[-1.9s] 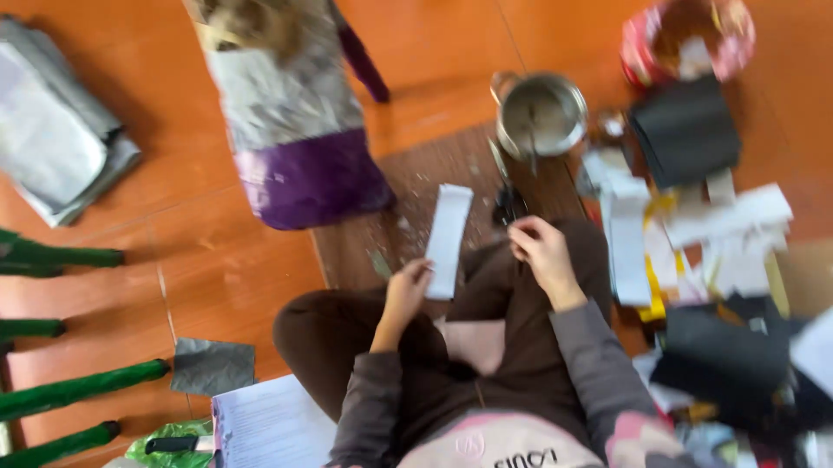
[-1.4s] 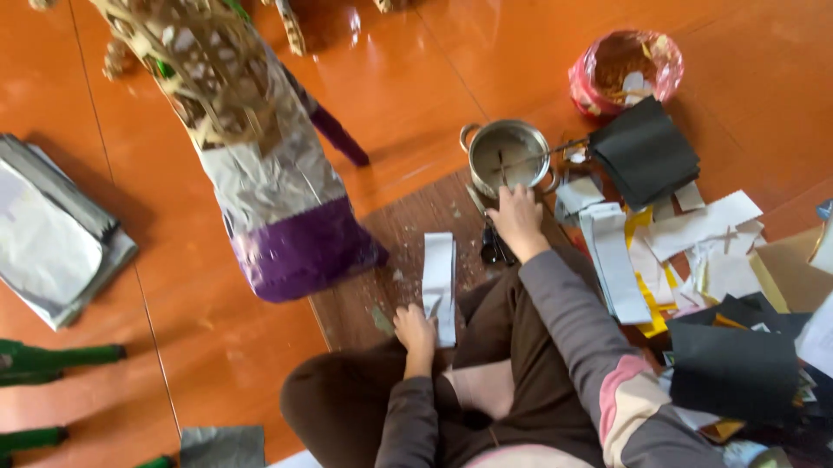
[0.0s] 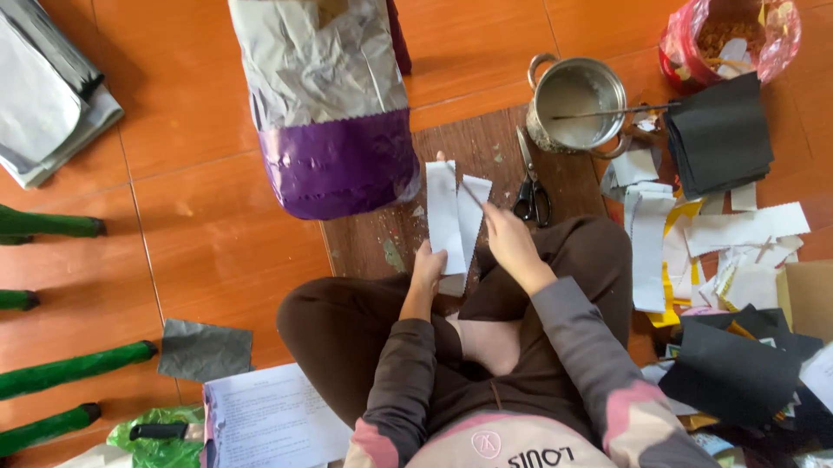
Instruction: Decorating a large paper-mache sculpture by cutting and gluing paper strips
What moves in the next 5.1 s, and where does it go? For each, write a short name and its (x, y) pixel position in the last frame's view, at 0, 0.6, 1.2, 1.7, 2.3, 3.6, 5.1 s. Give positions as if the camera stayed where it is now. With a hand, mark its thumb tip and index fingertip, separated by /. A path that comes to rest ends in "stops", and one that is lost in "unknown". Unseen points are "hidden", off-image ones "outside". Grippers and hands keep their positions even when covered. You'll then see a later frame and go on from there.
wooden glue stick: (471, 194) (470, 193) (479, 183) hidden hidden (604, 163) (590, 142)
purple paper strip with white back: (444, 216) (446, 218) (443, 216) (441, 215) (442, 215) (448, 217) (447, 176)
left hand: (447, 251)/(441, 239) (444, 257)/(438, 241) (444, 255)/(435, 238) (444, 246)/(431, 236) (444, 246)/(436, 238) (448, 241)/(450, 236) (314, 241)/(320, 232)
right hand: (487, 221)/(481, 208) (493, 229)/(488, 212) (503, 218)/(496, 205) (587, 160)/(581, 160) (521, 260)/(506, 245) (616, 206)/(616, 198) (489, 136)/(470, 143)

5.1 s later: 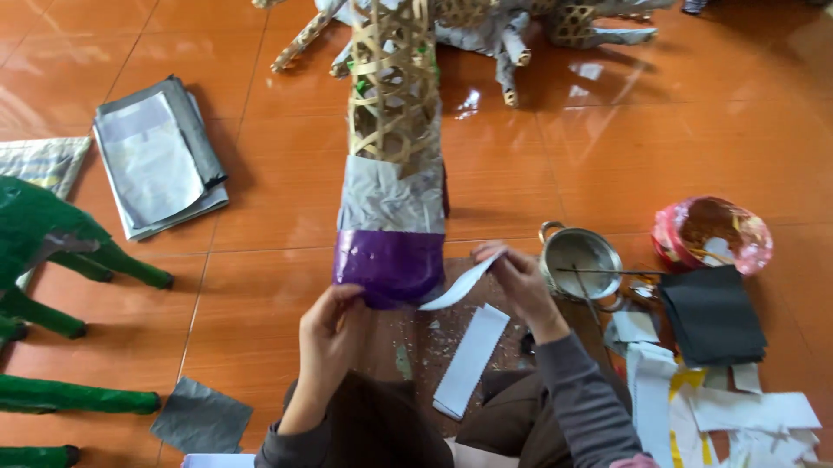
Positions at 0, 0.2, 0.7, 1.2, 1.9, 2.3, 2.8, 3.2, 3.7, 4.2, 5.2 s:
bamboo and paper animal sculpture with purple end: (393, 175) (393, 175) (393, 175) (393, 175) (394, 164) (395, 162) (406, 163) (418, 174) stops
wooden glue stick: (587, 294) (587, 294) (587, 294) (587, 294) (587, 294) (587, 294) (587, 294) (587, 294) (587, 294) (586, 275) (477, 309)
purple paper strip with white back: (462, 285) (399, 232) (395, 224) (397, 227) (394, 225) stops
purple paper strip with white back: hidden hidden hidden hidden hidden hidden hidden (471, 349) (463, 344) (456, 330) (455, 325)
left hand: (358, 301)/(365, 295) (320, 234)/(324, 230) (321, 220)/(325, 201) (335, 225)/(340, 208) (331, 227)/(340, 206) (335, 230)/(341, 206) (336, 224)/(343, 206) (382, 325)/(382, 323) (445, 381)/(432, 361) (449, 365)/(435, 351) (451, 350)/(446, 348)
right hand: (495, 259)/(481, 261) (478, 211)/(470, 227) (464, 225)/(455, 255) (450, 226)/(444, 243) (451, 225)/(459, 198) (444, 236)/(437, 210) (440, 239)/(437, 212) (481, 332)/(480, 319) (464, 323)/(467, 298) (593, 299)/(585, 299) (499, 337)/(491, 323)

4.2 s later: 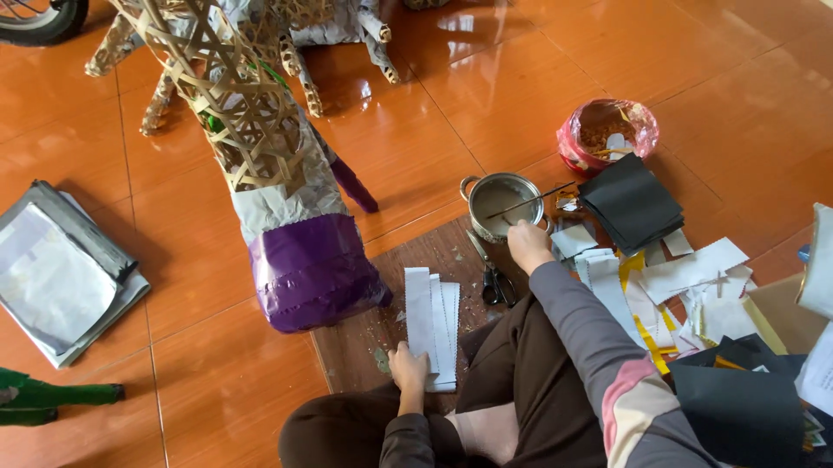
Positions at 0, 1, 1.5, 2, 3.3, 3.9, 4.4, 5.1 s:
wooden glue stick: (508, 221) (425, 293) (420, 291) (421, 299) hidden (447, 366) (447, 379) (511, 233)
left hand: (424, 353)/(408, 346) (422, 338)/(418, 337) (422, 342)/(419, 342) (420, 347)/(419, 346) (424, 346)/(419, 341) (423, 342)/(425, 338) (414, 342)/(414, 338) (419, 340)/(418, 333)
right hand: (522, 240)/(516, 243) (454, 310)/(444, 300) (450, 317)/(437, 301) (446, 318)/(442, 310) (477, 312)/(468, 307) (479, 393)/(470, 378) (489, 410)/(477, 393) (451, 324)/(454, 320)

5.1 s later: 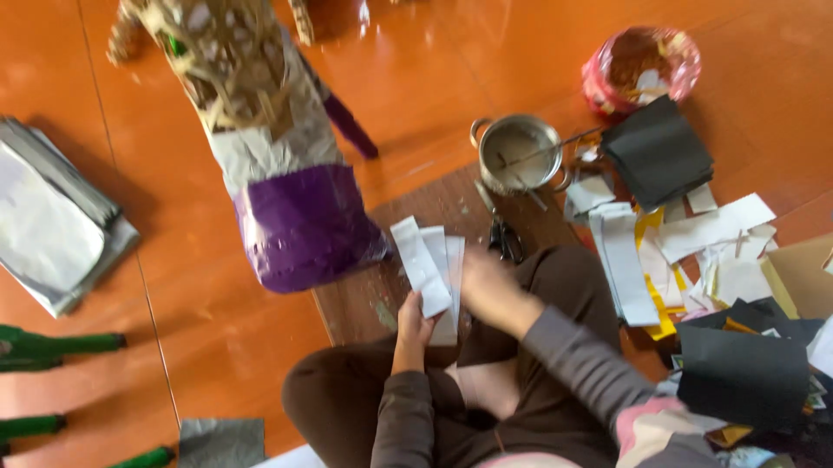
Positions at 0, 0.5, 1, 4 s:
purple paper strip with white back: (420, 265) (420, 265) (437, 261) (346, 301)
left hand: (421, 290)/(420, 283) (418, 299)/(414, 295) (429, 294)/(428, 290) (249, 333)/(263, 334)
right hand: (456, 277)/(458, 273) (442, 294)/(442, 296) (443, 290)/(438, 258) (435, 199)/(427, 211)

